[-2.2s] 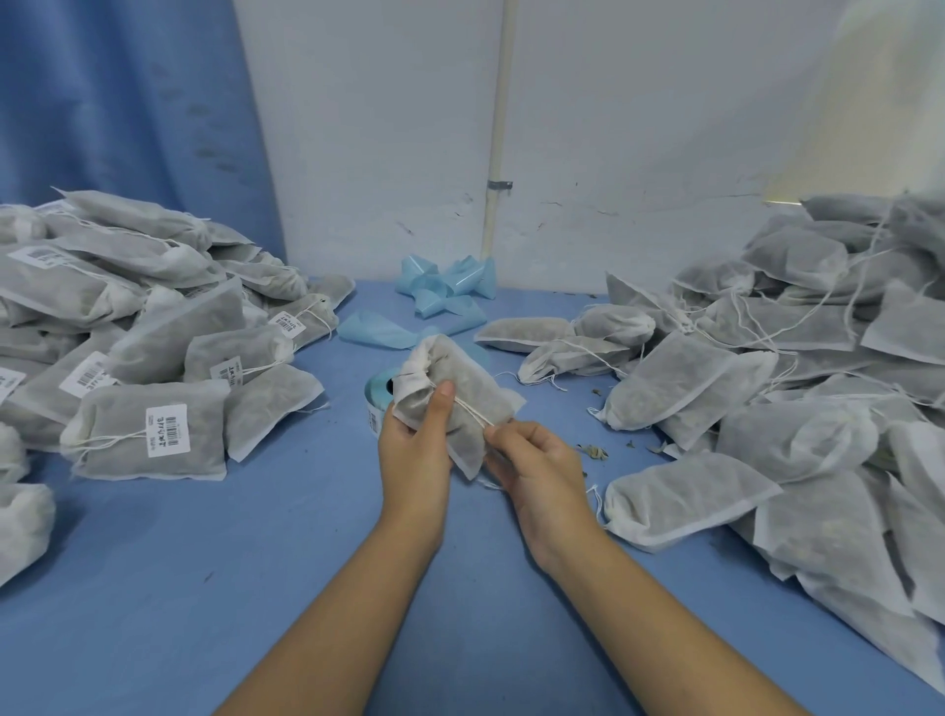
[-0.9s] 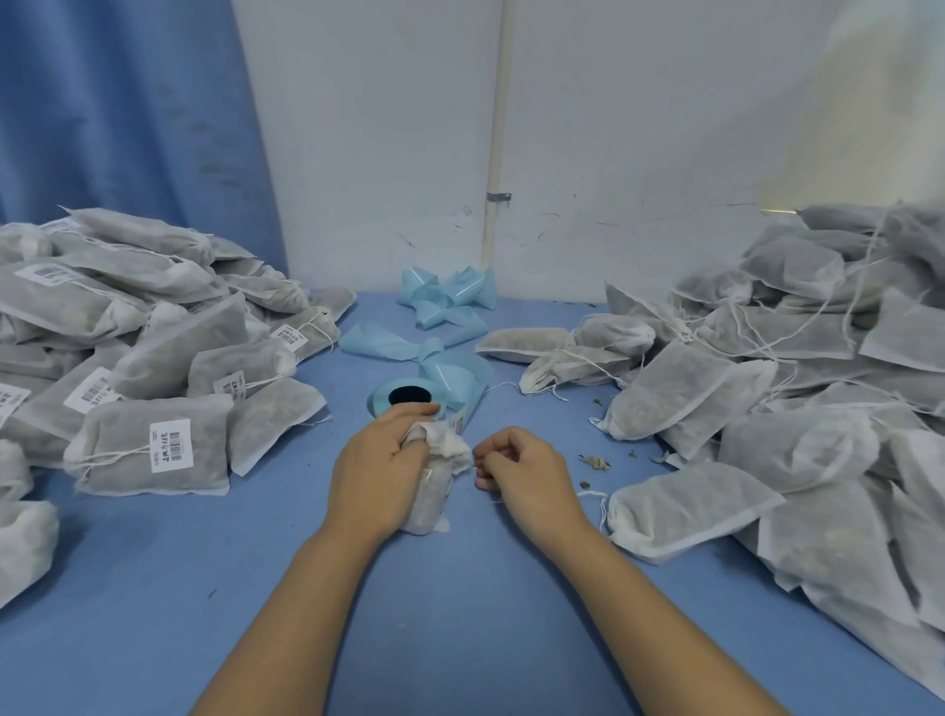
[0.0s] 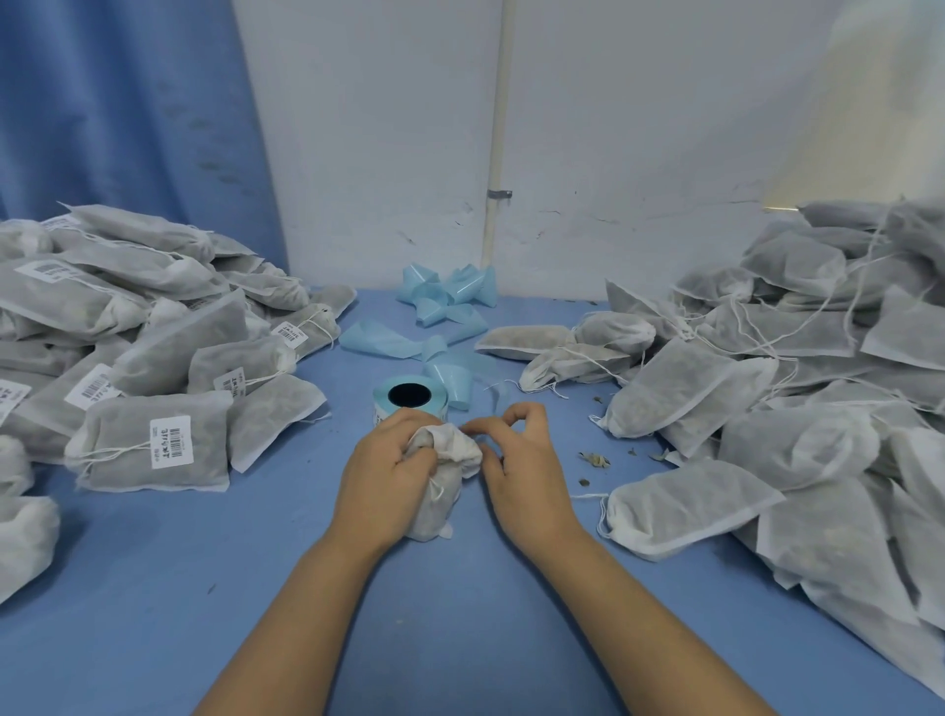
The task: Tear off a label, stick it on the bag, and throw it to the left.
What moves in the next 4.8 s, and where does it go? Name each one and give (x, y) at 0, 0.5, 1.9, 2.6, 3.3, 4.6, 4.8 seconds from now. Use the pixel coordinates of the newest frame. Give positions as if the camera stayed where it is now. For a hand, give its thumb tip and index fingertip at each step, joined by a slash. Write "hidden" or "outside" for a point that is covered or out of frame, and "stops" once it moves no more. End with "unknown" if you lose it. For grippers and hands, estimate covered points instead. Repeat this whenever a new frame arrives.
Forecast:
white non-woven drawstring bag: (440, 478) (447, 481) (444, 440) (436, 434) (491, 391) (252, 228) (125, 265)
white barcode label: hidden hidden (492, 421) (461, 455) (498, 425) (168, 271) (106, 242)
left hand: (427, 452)/(455, 443) (439, 458)/(468, 446) (437, 420)/(434, 392) (438, 412)/(432, 388) (471, 403)/(480, 413) (381, 333)/(340, 299) (407, 367)/(377, 317)
right hand: (483, 440)/(463, 426) (500, 435)/(484, 409) (513, 414)/(497, 409) (438, 453)/(464, 410) (473, 416)/(487, 413) (509, 400)/(485, 420) (501, 421)/(484, 428)

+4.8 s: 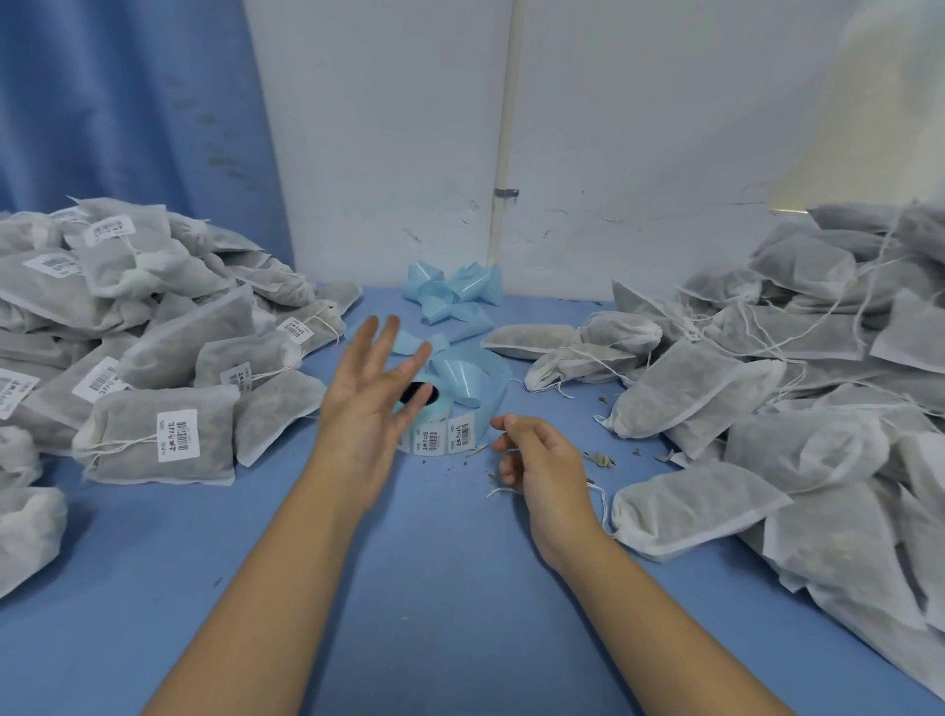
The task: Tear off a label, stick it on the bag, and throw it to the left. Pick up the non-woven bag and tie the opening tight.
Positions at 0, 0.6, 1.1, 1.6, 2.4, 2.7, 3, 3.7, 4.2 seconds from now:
white non-woven drawstring bag: (672, 388) (678, 387) (614, 387) (534, 398) (541, 408) (568, 402) (563, 399) (538, 386) (553, 412)
left hand: (414, 363)/(385, 313) (496, 434)/(524, 423) (480, 437)/(501, 413) (485, 423)/(490, 417) (508, 459)/(528, 418) (504, 455)/(530, 415) (508, 442)/(513, 447) (531, 452)/(552, 449) (526, 447)/(540, 448)
right hand: (506, 419)/(489, 425) (599, 426)/(635, 405) (583, 442)/(593, 390) (556, 441)/(535, 402) (518, 429)/(513, 429) (532, 422)/(528, 415) (552, 417)/(541, 415) (549, 444)/(540, 428) (544, 426)/(534, 405)

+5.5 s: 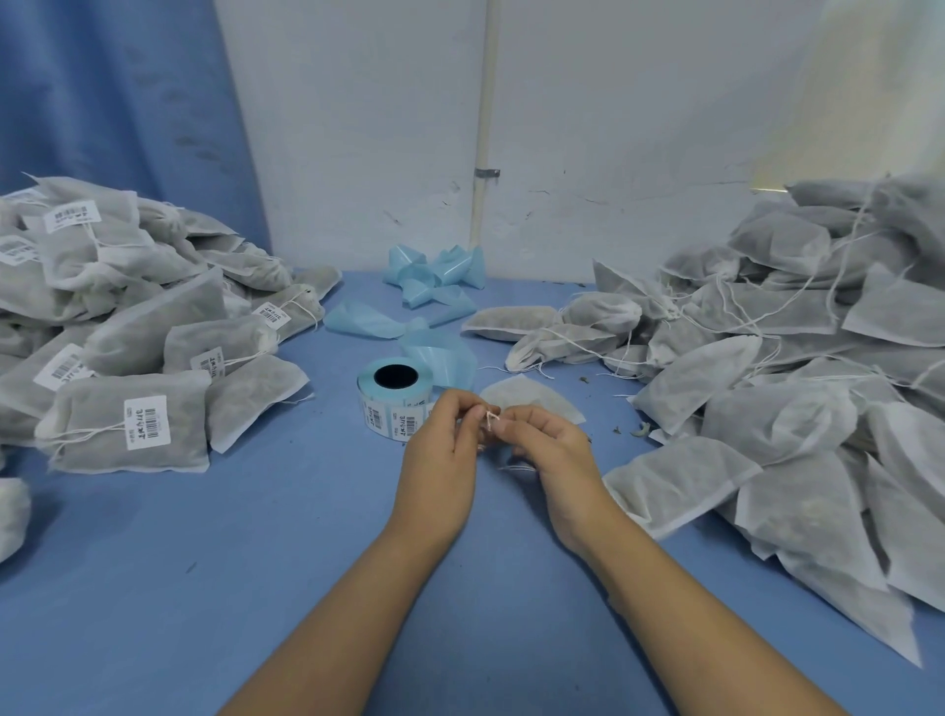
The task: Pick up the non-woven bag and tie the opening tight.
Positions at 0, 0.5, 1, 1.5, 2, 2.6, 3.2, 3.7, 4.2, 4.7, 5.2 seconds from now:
white non-woven drawstring bag: (529, 402) (529, 403) (516, 409) (510, 409) (480, 390) (482, 402) (474, 402) (463, 396) (470, 397) (463, 398) (419, 419)
left hand: (479, 406)/(490, 416) (491, 413)/(502, 426) (496, 419)/(505, 428) (472, 457)/(499, 427) (451, 391)/(461, 361) (421, 403)/(432, 344) (453, 391)/(410, 343) (453, 381)/(434, 369) (459, 388)/(448, 376) (455, 388)/(455, 385) (411, 395)/(413, 384)
right hand: (489, 426)/(492, 428) (512, 408)/(513, 407) (534, 397)/(535, 398) (530, 395)/(533, 402) (518, 406)/(528, 404) (500, 412)/(508, 410) (497, 422)/(507, 418) (496, 416)/(512, 407) (487, 417)/(486, 402) (483, 418)/(481, 402) (479, 420)/(476, 405)

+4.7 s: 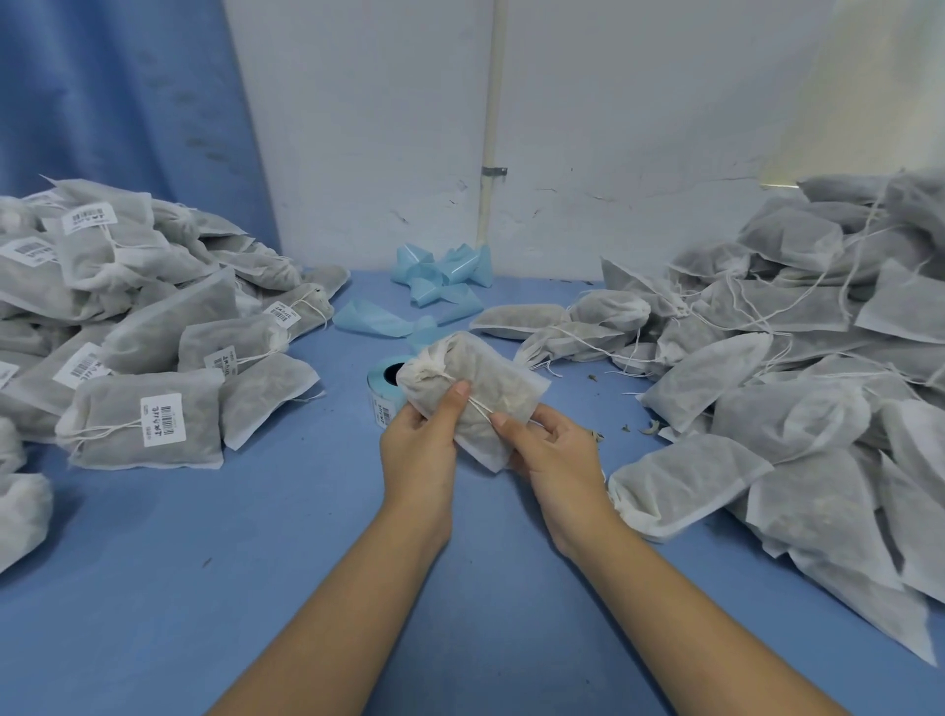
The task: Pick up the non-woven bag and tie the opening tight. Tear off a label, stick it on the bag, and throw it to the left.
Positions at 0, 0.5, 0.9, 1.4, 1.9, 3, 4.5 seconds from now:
white non-woven drawstring bag: (472, 396) (430, 416) (430, 460) (441, 461) (440, 461) (430, 420) (474, 383)
blue roll of barcode labels: (387, 391) (396, 386) (403, 382) (416, 385) (416, 387) hidden (401, 390)
white barcode label: hidden hidden hidden hidden hidden (438, 451) (484, 414)
left hand: (464, 385)/(464, 383) (421, 392)/(423, 382) (431, 437)/(460, 408) (435, 440)/(456, 426) (431, 446)/(460, 420) (439, 407)/(438, 387) (467, 414)/(469, 430)
right hand: (493, 415)/(490, 400) (488, 418)/(485, 403) (471, 413)/(457, 393) (515, 402)/(499, 373) (482, 414)/(478, 382) (449, 431)/(456, 380) (491, 388)/(478, 403)

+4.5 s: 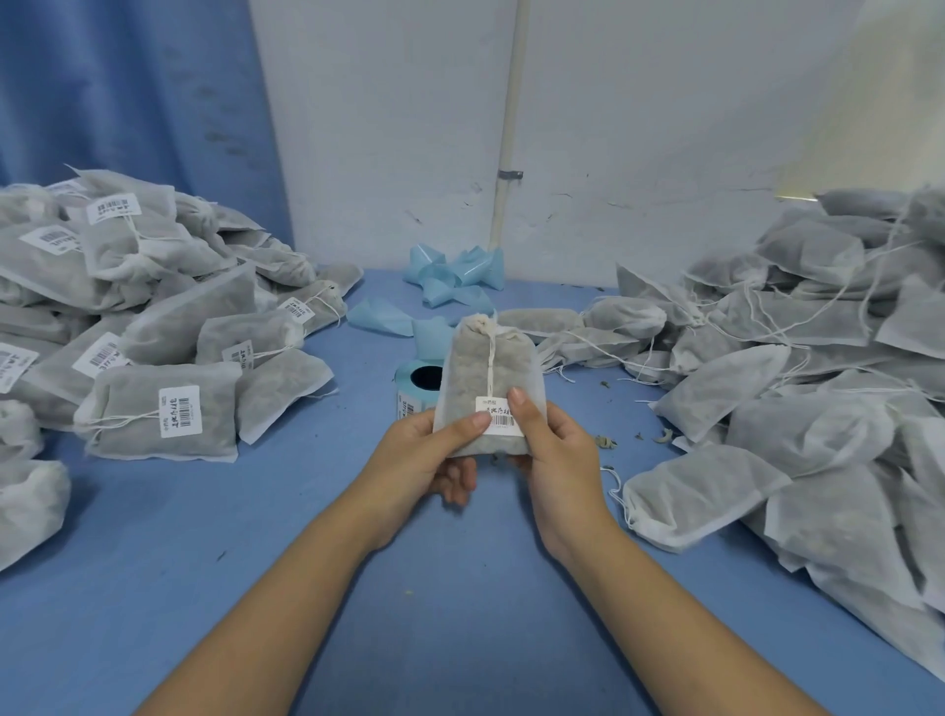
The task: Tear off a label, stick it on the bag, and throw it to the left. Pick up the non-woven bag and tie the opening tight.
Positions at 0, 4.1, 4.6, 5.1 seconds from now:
white non-woven drawstring bag: (492, 385) (188, 302) stops
white non-woven drawstring bag: (701, 495) (554, 382) (548, 383) (526, 382)
white barcode label: (501, 416) (188, 264) stops
left hand: (485, 416)/(484, 432) (514, 424)/(508, 436) (529, 422)/(535, 412) (532, 432)/(539, 437)
right hand: (508, 391)/(495, 405) (547, 406)/(537, 417) (548, 414)/(538, 419) (548, 435)/(546, 384)

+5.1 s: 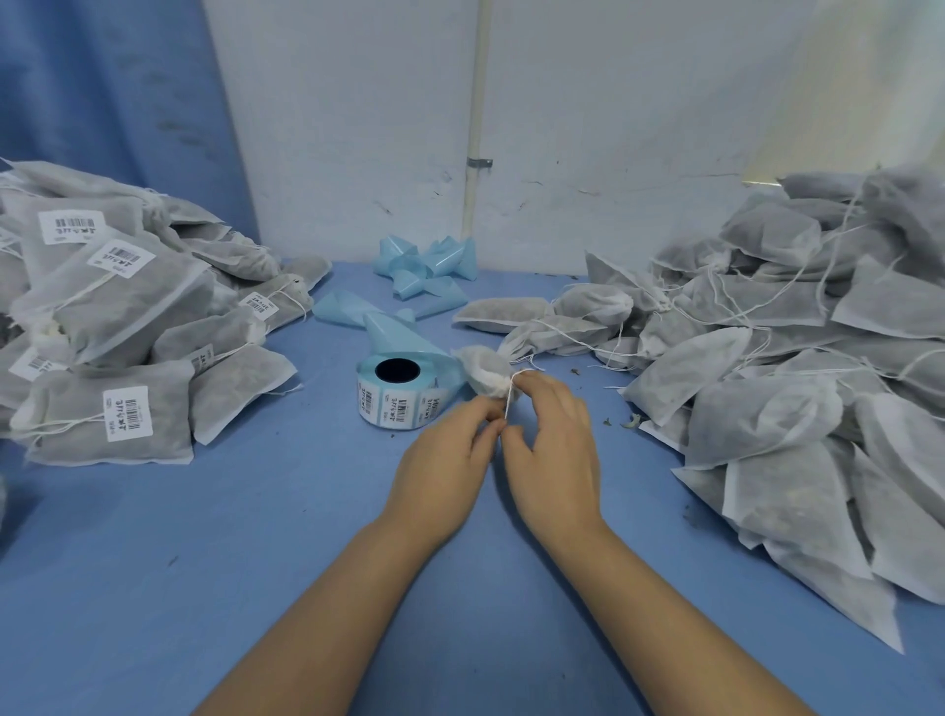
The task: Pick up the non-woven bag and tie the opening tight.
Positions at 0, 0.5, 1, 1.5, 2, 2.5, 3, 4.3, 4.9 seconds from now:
white non-woven drawstring bag: (489, 372) (494, 377) (510, 384) (509, 388) (506, 384) (510, 384) (509, 390) (456, 399) (436, 386)
left hand: (497, 422)/(505, 427) (499, 418)/(507, 417) (499, 413)/(499, 427) (478, 399)/(485, 412) (480, 397)/(493, 406) (482, 403)/(493, 415) (490, 405)/(498, 414) (425, 384)/(432, 350) (386, 363)/(396, 338)
right hand: (514, 424)/(511, 373) (518, 413)/(505, 375) (517, 397)/(516, 385) (487, 412)/(481, 411) (486, 414)/(487, 420) (497, 412)/(491, 411) (527, 393)/(521, 395) (505, 407)/(517, 408) (469, 413)/(484, 415)

